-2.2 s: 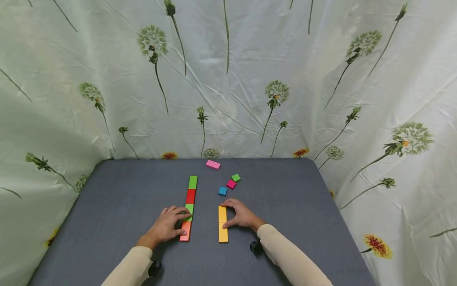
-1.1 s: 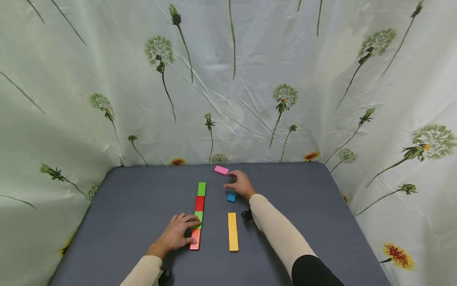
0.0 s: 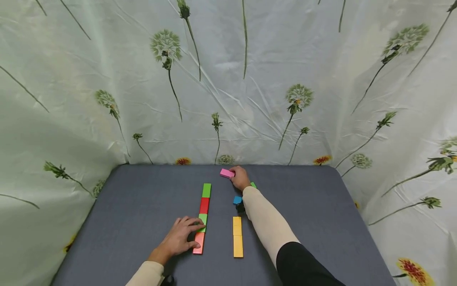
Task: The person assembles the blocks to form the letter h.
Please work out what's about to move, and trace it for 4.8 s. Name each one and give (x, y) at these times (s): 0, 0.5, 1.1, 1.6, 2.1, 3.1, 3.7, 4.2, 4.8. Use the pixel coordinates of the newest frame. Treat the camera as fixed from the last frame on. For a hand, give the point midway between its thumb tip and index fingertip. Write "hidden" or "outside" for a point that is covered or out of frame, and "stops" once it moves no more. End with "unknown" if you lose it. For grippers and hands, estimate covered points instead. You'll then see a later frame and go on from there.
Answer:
pink rectangular block: (227, 173) (226, 179) (225, 196) (221, 206) (218, 210) stops
right hand: (227, 175) (226, 180) (225, 196) (221, 207) (218, 210) (216, 211) (216, 210) (223, 205) (234, 205)

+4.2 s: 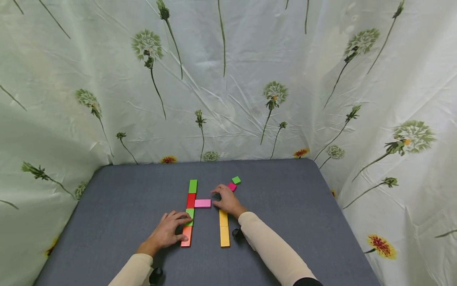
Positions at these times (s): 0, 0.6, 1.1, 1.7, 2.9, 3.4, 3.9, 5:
blue square block: (223, 195) (223, 197) (223, 198) (217, 202) stops
magenta square block: (232, 187) (232, 187) (232, 187) (232, 187) (232, 187) (232, 187) (231, 188) (225, 197)
right hand: (209, 200) (219, 199) (220, 199) (214, 204) (211, 205) (213, 200) (227, 190) (223, 199)

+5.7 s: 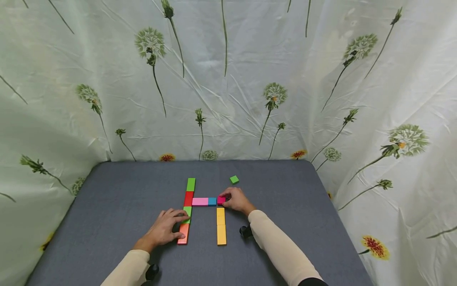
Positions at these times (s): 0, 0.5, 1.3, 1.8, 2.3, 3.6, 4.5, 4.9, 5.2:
green square block: (234, 179) (234, 179) (234, 179) (234, 179) (234, 180) (232, 190) (229, 201) stops
right hand: (218, 202) (218, 203) (217, 203) (220, 197) (229, 182) (227, 192) (225, 204) stops

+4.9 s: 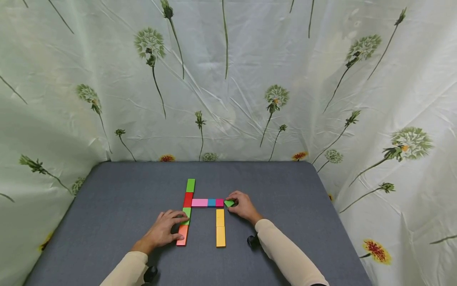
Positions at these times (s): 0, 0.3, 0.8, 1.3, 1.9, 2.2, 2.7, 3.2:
right hand: (224, 206) (224, 206) (224, 205) (215, 233) (218, 237) (222, 237) unknown

